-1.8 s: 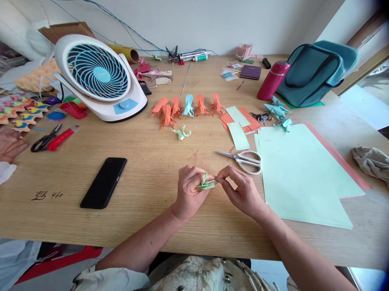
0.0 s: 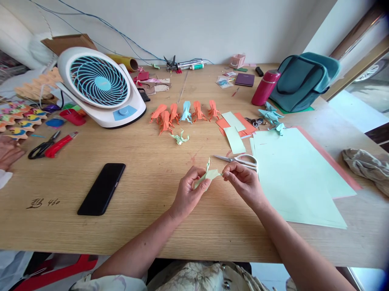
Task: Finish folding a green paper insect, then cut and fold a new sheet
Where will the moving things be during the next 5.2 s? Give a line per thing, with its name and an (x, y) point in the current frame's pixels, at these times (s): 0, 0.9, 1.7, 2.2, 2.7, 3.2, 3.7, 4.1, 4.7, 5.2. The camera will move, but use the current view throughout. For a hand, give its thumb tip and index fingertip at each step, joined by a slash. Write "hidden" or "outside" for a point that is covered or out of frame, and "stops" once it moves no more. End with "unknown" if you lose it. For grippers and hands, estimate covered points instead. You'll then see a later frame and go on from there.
right hand: (224, 172)/(225, 177) (222, 174)/(222, 174) (215, 179)/(217, 182) (217, 182)/(219, 185) (214, 179)/(216, 182) (211, 182)/(216, 183) (214, 182)/(215, 183) (214, 180)/(215, 182) (214, 182)/(214, 184) (215, 184)/(216, 185)

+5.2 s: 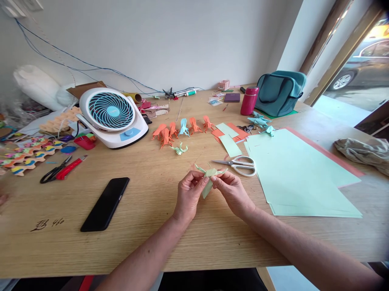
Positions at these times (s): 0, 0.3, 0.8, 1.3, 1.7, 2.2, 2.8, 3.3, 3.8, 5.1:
light green origami insect: (210, 176) (208, 180) (206, 177) stops
left hand: (210, 177)/(205, 180) (213, 179)/(215, 173) (211, 179)/(212, 178) (208, 177)/(216, 175) (213, 179)/(215, 179) (210, 177)/(213, 176) (215, 180)/(218, 180) (216, 182)/(213, 184) (217, 183)/(212, 184) (213, 179)/(211, 183)
right hand: (212, 178)/(214, 182) (210, 182)/(211, 187) (209, 183)/(211, 188) (210, 181)/(213, 186) (208, 183)/(210, 186) (214, 174)/(212, 176) (216, 181)/(214, 175) stops

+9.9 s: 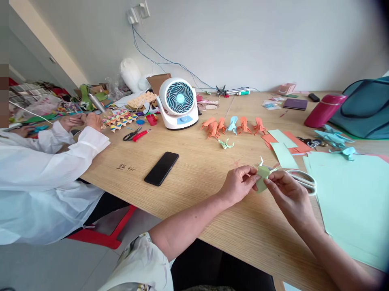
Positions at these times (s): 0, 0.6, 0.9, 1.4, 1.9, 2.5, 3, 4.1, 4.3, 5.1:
light green origami insect: (263, 175) (266, 175) (264, 176) (266, 177) (261, 175) (198, 139) (161, 152) (214, 142) (241, 152) (251, 165)
left hand: (269, 177)/(261, 180) (272, 180)/(261, 180) (270, 179)/(259, 181) (271, 179)/(254, 181) (268, 176)/(256, 179) (205, 137)/(198, 142) (168, 151)/(163, 153) (219, 139)/(214, 143) (245, 149)/(239, 155) (250, 161)/(251, 166)
right hand: (265, 180)/(266, 181) (267, 178)/(267, 182) (268, 177)/(267, 182) (268, 179)/(270, 185) (260, 179)/(259, 188) (176, 198)/(179, 191) (158, 172)/(166, 169) (216, 162)/(215, 163) (252, 163)/(245, 163) (252, 172)/(250, 168)

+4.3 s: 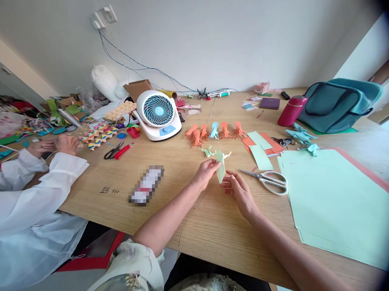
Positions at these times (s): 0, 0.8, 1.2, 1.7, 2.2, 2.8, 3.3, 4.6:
light green origami insect: (221, 165) (230, 177) (228, 183) (227, 180) (230, 176) (222, 184) (223, 196) (223, 196)
left hand: (223, 162)/(220, 167) (228, 174)/(230, 177) (225, 179)/(229, 184) (227, 180)/(228, 184) (226, 175)/(229, 177) (226, 183)/(222, 186) (224, 196)/(220, 196) (220, 207)/(220, 210)
right hand: (230, 175)/(226, 173) (231, 184)/(228, 180) (230, 189)/(227, 178) (232, 190)/(226, 177) (239, 186)/(227, 174) (230, 195)/(220, 186) (229, 202)/(223, 200) (230, 208)/(230, 212)

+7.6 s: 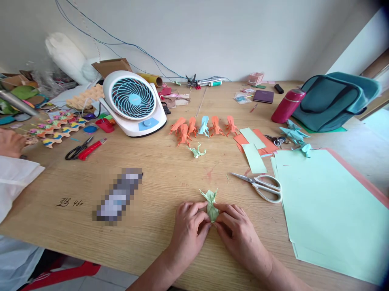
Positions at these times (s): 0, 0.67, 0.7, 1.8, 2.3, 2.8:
left hand: (208, 221)/(208, 225) (210, 219)/(209, 224) (210, 219)/(209, 223) (202, 231)/(216, 222) (198, 230)/(214, 225) (205, 252)/(214, 226)
right hand: (218, 222)/(216, 226) (217, 219)/(218, 221) (217, 218)/(218, 220) (229, 230)/(213, 222) (232, 234)/(216, 230) (229, 236)/(221, 236)

